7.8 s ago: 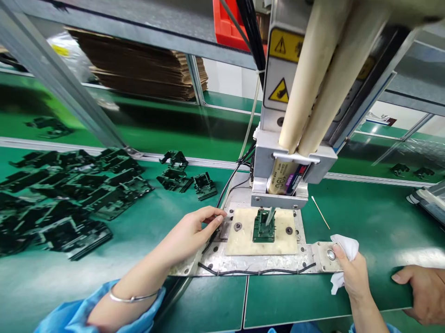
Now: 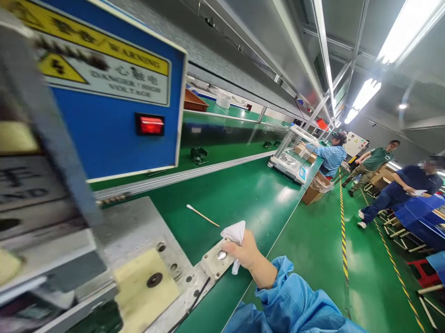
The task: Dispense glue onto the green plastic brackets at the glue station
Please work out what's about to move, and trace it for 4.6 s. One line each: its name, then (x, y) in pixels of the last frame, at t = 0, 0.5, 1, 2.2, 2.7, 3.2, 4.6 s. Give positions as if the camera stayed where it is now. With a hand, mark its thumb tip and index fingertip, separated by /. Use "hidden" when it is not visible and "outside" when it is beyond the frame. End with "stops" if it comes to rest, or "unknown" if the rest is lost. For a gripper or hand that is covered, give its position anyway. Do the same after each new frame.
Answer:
white wiping cloth: (234, 233) (248, 233) (250, 227) (238, 241) (236, 240) (242, 234) outside
right hand: (222, 247)/(222, 240) (239, 244)/(242, 241) (241, 241)/(244, 234) (225, 251)/(227, 250) (222, 253)/(220, 251) (228, 247)/(231, 238) outside

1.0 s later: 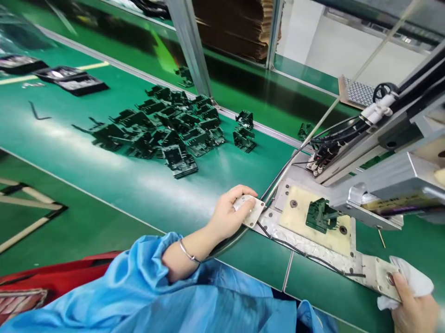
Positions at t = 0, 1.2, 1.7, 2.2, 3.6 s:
white wiping cloth: (410, 279) (394, 273) (398, 271) (404, 275) outside
green plastic bracket: (321, 216) (321, 216) (321, 216) (321, 216) (327, 278)
right hand: (387, 274)/(390, 273) (380, 264)/(372, 262) (384, 263)/(372, 256) (385, 264)/(381, 258) outside

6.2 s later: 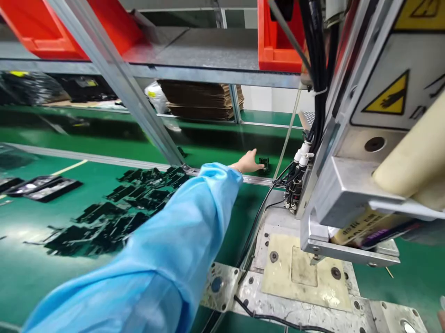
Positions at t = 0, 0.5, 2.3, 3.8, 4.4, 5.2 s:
white wiping cloth: hidden outside (433, 312) (439, 312) stops
green plastic bracket: (257, 181) (271, 166) (271, 166) hidden hidden hidden
green plastic bracket: hidden (220, 194) (308, 260) stops

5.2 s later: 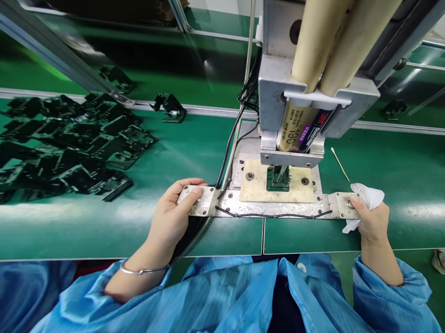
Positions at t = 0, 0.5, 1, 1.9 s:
green plastic bracket: (278, 179) (278, 179) (278, 179) (273, 191)
left hand: (203, 186)/(201, 183) (204, 187)/(202, 182) (209, 188)/(202, 171) (281, 185)/(271, 180)

